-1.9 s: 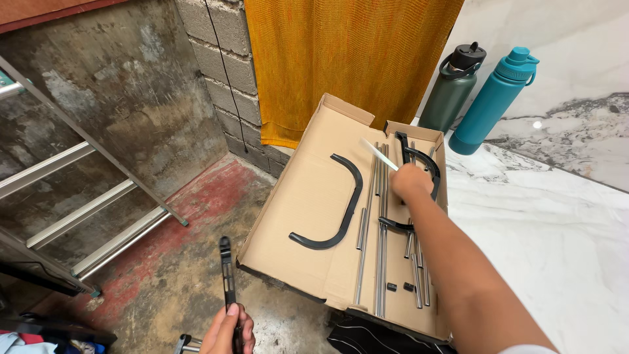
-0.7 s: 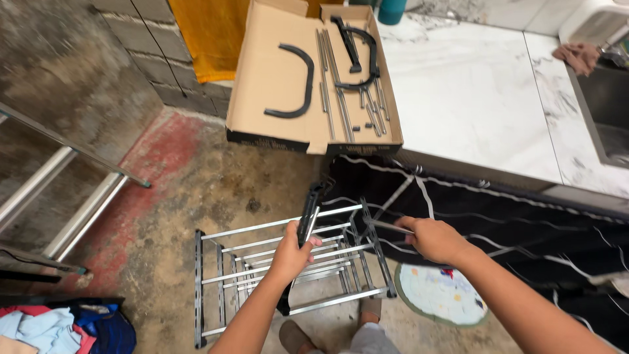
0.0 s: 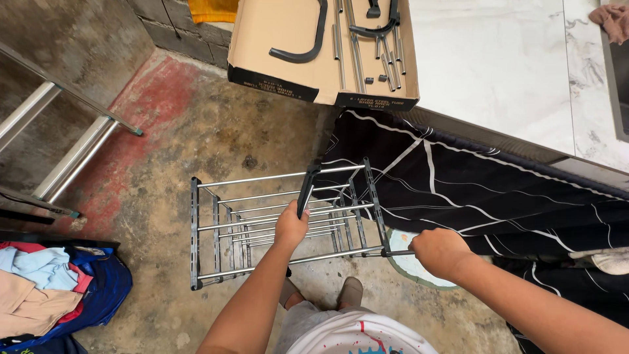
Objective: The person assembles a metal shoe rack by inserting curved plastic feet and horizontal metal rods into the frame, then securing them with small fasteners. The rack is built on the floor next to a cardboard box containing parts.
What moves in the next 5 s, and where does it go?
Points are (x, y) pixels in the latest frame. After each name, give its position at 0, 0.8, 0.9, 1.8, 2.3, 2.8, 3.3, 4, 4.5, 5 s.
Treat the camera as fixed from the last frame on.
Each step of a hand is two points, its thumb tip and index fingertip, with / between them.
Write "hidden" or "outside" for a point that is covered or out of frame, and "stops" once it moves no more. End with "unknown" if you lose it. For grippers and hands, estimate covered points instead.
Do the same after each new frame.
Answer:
black plastic side bracket: (299, 211) (298, 216) (295, 218) (288, 221) (294, 231) (309, 226) (311, 240) (310, 232) stops
metal shoe rack frame: (287, 224) (287, 224) (287, 224) (287, 224) (287, 224) (287, 224) (293, 246) (292, 240) (293, 240) (297, 244)
short steel tube: (409, 253) (388, 256) (383, 258) (400, 269) (394, 275) stops
short steel tube: (307, 200) (306, 201) (302, 202) (298, 209) (304, 208) (365, 181) (380, 176) (381, 167) (379, 168) (372, 174)
left hand: (307, 211)/(304, 210) (306, 212)/(303, 209) (304, 213)/(301, 210) (297, 221)/(294, 216) (309, 223)/(310, 224) (315, 227)/(314, 220) (321, 242)/(317, 240) (319, 234)/(316, 235) stops
right hand: (427, 253)/(418, 255) (403, 277)/(403, 278) (398, 277)/(399, 279) (391, 269)/(405, 273) (339, 229)/(355, 238) (364, 179)/(360, 184) (381, 176)/(380, 173) (391, 162)/(386, 163) (388, 165)/(390, 169) (376, 173)/(379, 177)

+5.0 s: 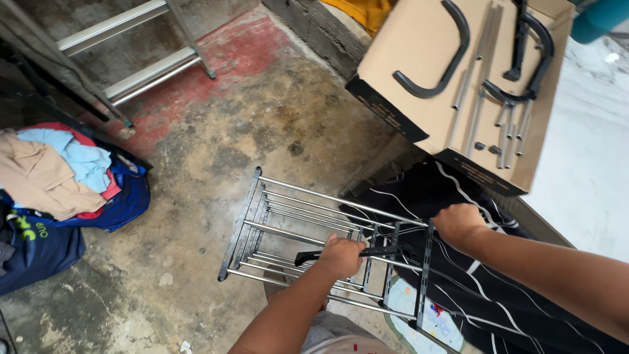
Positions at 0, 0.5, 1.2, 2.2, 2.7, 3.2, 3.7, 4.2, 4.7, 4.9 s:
black plastic side bracket: (354, 253) (353, 254) (348, 237) (345, 205) (345, 199) (321, 199) (314, 206) (312, 203) stops
metal shoe rack frame: (329, 251) (330, 251) (332, 228) stops
short steel tube: (439, 222) (442, 220) (437, 215) (460, 212) stops
curved black plastic handle: (544, 65) (544, 65) (544, 65) (544, 65) (554, 65) (538, 71) (522, 71) (525, 72) (536, 73) (536, 73)
left hand: (363, 259)/(359, 256) (359, 260)/(358, 257) (362, 235)/(358, 226) (359, 200)/(354, 199) (358, 198)/(353, 196) (333, 203)/(331, 202) (326, 212)/(323, 210) (322, 210)/(319, 209) (331, 204)/(327, 204) (329, 208)/(325, 207)
right hand: (448, 226)/(449, 230) (450, 218)/(451, 221) (425, 203)/(427, 204) (537, 116)/(530, 116) (527, 102)/(525, 83) (528, 67)/(523, 58) (519, 59)/(516, 55) (528, 48)/(532, 49) (468, 59)/(484, 60) (478, 70)/(484, 65)

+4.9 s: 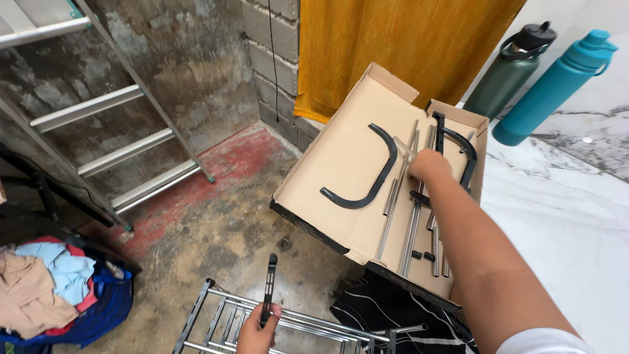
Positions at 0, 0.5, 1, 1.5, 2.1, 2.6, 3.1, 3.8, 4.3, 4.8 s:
black plastic side bracket: (267, 305) (237, 300) (154, 299) outside outside outside (168, 353) outside stops
metal shoe rack frame: (287, 327) (287, 327) (287, 327) (287, 327) (290, 351) (283, 351) outside (269, 346) (262, 338) (253, 342)
short steel tube: (406, 148) (317, 161) (166, 312) outside outside outside outside outside outside outside
short steel tube: hidden (339, 140) (173, 283) outside outside outside outside outside outside outside
left hand: (280, 312)/(279, 311) (252, 274)/(266, 277) (172, 286)/(185, 278) (177, 342)/(181, 340) (181, 352)/outside (181, 350)/outside (189, 350)/outside (204, 349)/outside (201, 350)/outside (200, 353)/outside
right hand: (413, 170)/(420, 164) (343, 199)/(344, 199) (208, 320)/(216, 308) outside outside outside outside outside outside outside

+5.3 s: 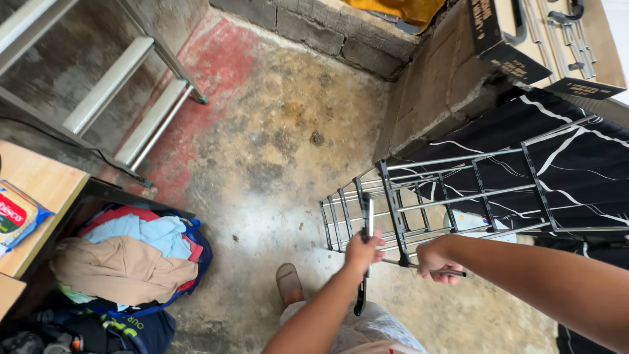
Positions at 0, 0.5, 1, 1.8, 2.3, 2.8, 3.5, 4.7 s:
black plastic side bracket: (365, 253) (378, 211) (358, 190) (358, 189) (360, 195) (367, 194) (361, 192) (358, 204)
metal shoe rack frame: (442, 202) (442, 202) (442, 202) (451, 214) (430, 210) (433, 209) (444, 213) (441, 212)
short steel tube: (437, 269) (427, 278) stops
short steel tube: (371, 224) (408, 198) (414, 179) (391, 171) (396, 183) (392, 169) (396, 170) (397, 167)
left hand: (382, 234)/(381, 234) (391, 191)/(395, 189) (373, 175)/(375, 171) (378, 183)/(382, 186) (381, 192)/(386, 188) (381, 191)/(388, 185) (371, 189)/(377, 182) (375, 182)/(373, 190)
right hand: (418, 269)/(427, 277) (407, 203)/(408, 210) (427, 185)/(416, 179) (397, 188)/(396, 185) (409, 184)/(409, 186) (402, 176)/(402, 177) (409, 181)/(409, 182) (394, 162)/(388, 175)

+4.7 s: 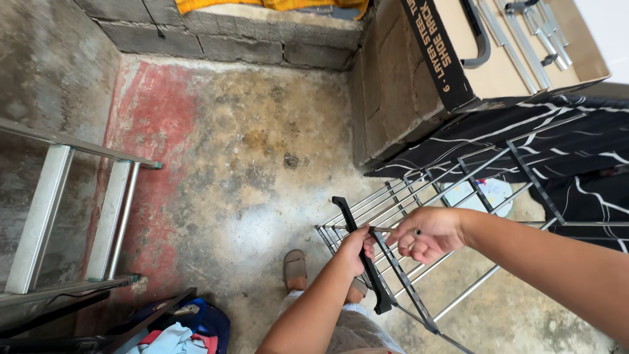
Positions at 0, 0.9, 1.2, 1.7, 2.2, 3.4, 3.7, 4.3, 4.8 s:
black plastic side bracket: (362, 256) (352, 258) (357, 258) (362, 252) (359, 221) (465, 278) (465, 279) (472, 289) (474, 293)
short steel tube: (396, 231) (392, 242) (395, 238) (399, 230) (411, 227) (399, 229) (399, 231) (396, 236) (393, 233)
left hand: (369, 224)/(372, 234) (362, 228)/(362, 241) (364, 229)/(367, 238) (366, 224)/(374, 233) (360, 192)/(374, 200) (395, 201)/(412, 222) (403, 200)/(413, 222) (414, 209)/(417, 218) (409, 211)/(410, 217)
right hand: (393, 235)/(390, 246) (372, 237)/(378, 248) (373, 238)/(382, 244) (380, 237)/(388, 235) (415, 182)/(411, 187) (479, 305)/(476, 274) (481, 304)/(475, 273) (477, 305)/(472, 275) (477, 304)/(470, 272)

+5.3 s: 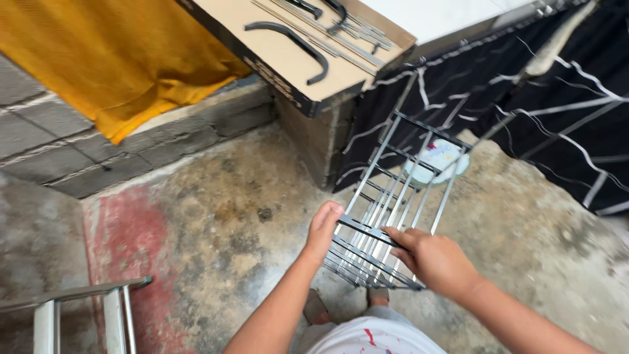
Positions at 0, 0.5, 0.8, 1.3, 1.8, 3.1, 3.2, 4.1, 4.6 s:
black plastic side bracket: (398, 244) (401, 253) (395, 255) (400, 253) (403, 254) (405, 257) (404, 252) (402, 245) (406, 246)
short steel tube: (434, 292) (434, 292) (450, 298) (452, 303) (462, 306) stops
left hand: (339, 208)/(342, 213) (342, 215)/(346, 210) (455, 287)/(452, 269) (483, 291)/(459, 291) (481, 290)/(460, 288) (474, 305)/(462, 288) (471, 303)/(463, 285) (470, 294)/(460, 283) (477, 295)/(467, 284)
right hand: (399, 252)/(390, 230) (466, 305)/(456, 284) (446, 303)/(447, 294) (453, 302)/(443, 293) (464, 293)/(444, 289) (468, 285)/(444, 299) (466, 286)/(443, 295) (474, 278)/(447, 282) (472, 276)/(445, 285)

